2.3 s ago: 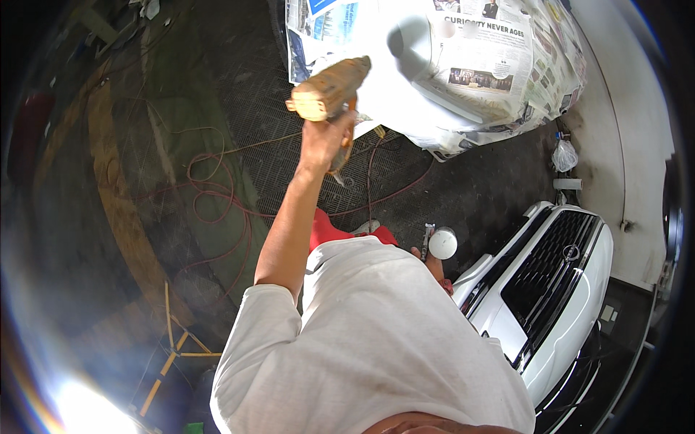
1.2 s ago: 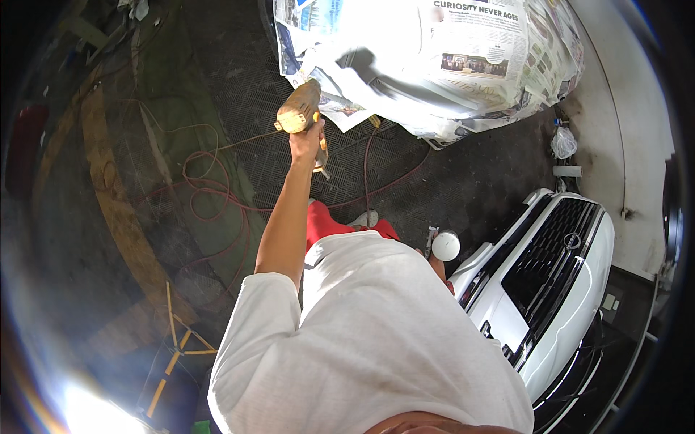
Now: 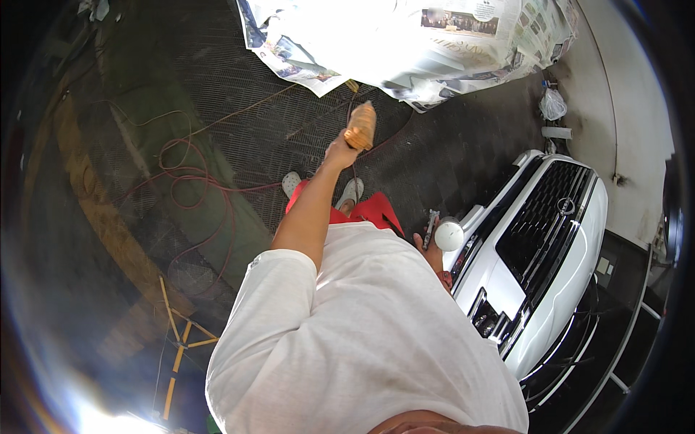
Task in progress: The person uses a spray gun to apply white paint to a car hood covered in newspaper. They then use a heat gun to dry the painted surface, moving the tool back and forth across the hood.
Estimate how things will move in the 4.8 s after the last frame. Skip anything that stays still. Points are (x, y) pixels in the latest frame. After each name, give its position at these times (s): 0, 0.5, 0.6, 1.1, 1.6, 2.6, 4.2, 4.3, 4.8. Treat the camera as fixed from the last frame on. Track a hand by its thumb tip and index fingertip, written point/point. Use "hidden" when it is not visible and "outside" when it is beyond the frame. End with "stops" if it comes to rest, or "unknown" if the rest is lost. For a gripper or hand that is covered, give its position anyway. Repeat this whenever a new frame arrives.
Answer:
yellow heat gun: (361, 127) (308, 118) (301, 119) (406, 141) (342, 121) (398, 113) (350, 112) (342, 112) (403, 119)
spray gun with white cup: (445, 235) (453, 225) (457, 222) (469, 211) (465, 207) stops
left hand: (364, 148)/(350, 131) (328, 132)/(309, 132) (327, 131)/(308, 133) (409, 161)/(396, 144) (371, 132)/(348, 126) (416, 135)/(401, 130) (380, 125)/(372, 127) (370, 119)/(366, 125) (420, 141)/(406, 128)
right hand: (415, 236)/(437, 219) (429, 229)/(446, 212) (433, 227)/(448, 209) (449, 218)/(459, 203) (447, 215)/(455, 204) stops

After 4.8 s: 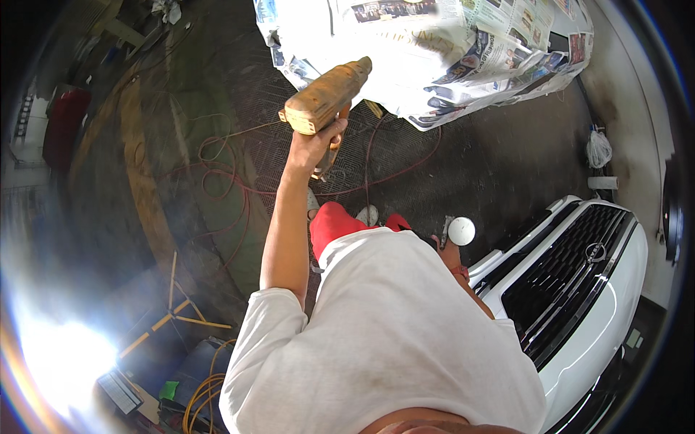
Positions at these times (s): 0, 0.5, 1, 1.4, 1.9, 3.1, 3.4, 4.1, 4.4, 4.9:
yellow heat gun: (325, 100) (255, 77) (241, 59) (253, 78) (279, 91) (280, 103) (297, 112) (279, 105) (299, 115) (322, 122)
spray gun with white cup: (457, 231) (451, 235) (426, 227) (411, 234) (404, 255) (397, 255) (398, 250) (395, 242) (394, 238) (391, 232)
left hand: (343, 120)/(335, 110) (283, 84)/(280, 84) (263, 64)/(260, 67) (269, 84)/(269, 86) (292, 100)/(286, 105) (288, 112)/(275, 110) (304, 123)/(292, 124) (288, 113)/(281, 115) (307, 127)/(297, 126) (322, 142)/(319, 134)
right hand: (432, 236)/(446, 227) (425, 240)/(440, 232) (400, 238)/(415, 235) (390, 253)/(412, 245) (376, 257)/(403, 247) (369, 252)/(396, 235) (367, 249)/(395, 231) unknown

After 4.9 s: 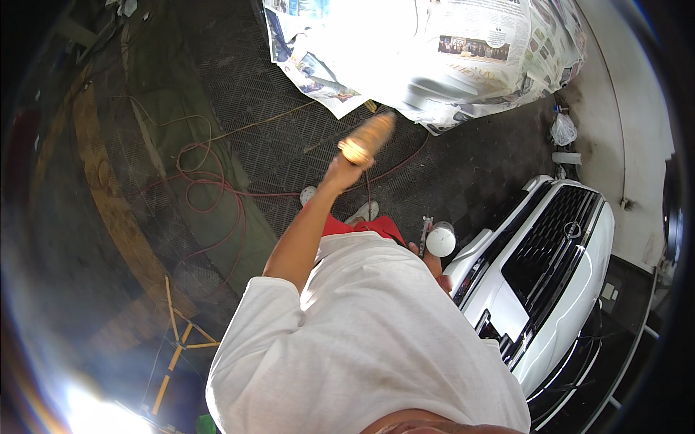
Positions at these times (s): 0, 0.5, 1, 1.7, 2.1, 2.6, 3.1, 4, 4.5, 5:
yellow heat gun: (367, 139) (342, 113) (332, 114) (380, 120) (306, 68) (385, 117) (320, 120) (352, 133) (344, 139) (391, 151)
spray gun with white cup: (437, 240) (441, 245) (433, 237) (438, 234) (436, 236) (440, 232) hidden hidden (451, 240) (461, 230)
left hand: (373, 162)/(361, 149) (360, 135)/(336, 123) (348, 135)/(323, 127) (387, 149)/(374, 127) (336, 83)/(333, 84) (393, 147)/(384, 128) (339, 136)/(332, 138) (361, 151)/(341, 140) (358, 157)/(336, 147) (401, 174)/(384, 161)

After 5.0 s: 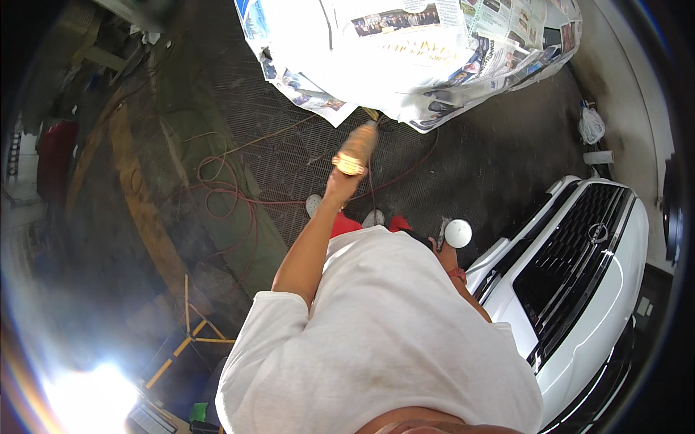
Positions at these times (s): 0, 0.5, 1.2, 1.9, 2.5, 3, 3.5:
yellow heat gun: (356, 150) (300, 129) (410, 137) (385, 129) (324, 105) (375, 120) (295, 115)
left hand: (366, 172)/(352, 161) (318, 139)/(309, 139) (420, 162)/(405, 149) (402, 153)/(389, 142) (349, 124)/(337, 114) (387, 149)/(369, 134) (321, 130)/(312, 125)
right hand: (429, 239)/(443, 228) (434, 241)/(444, 233) (443, 239)/(453, 230) (438, 236)/(447, 230) stops

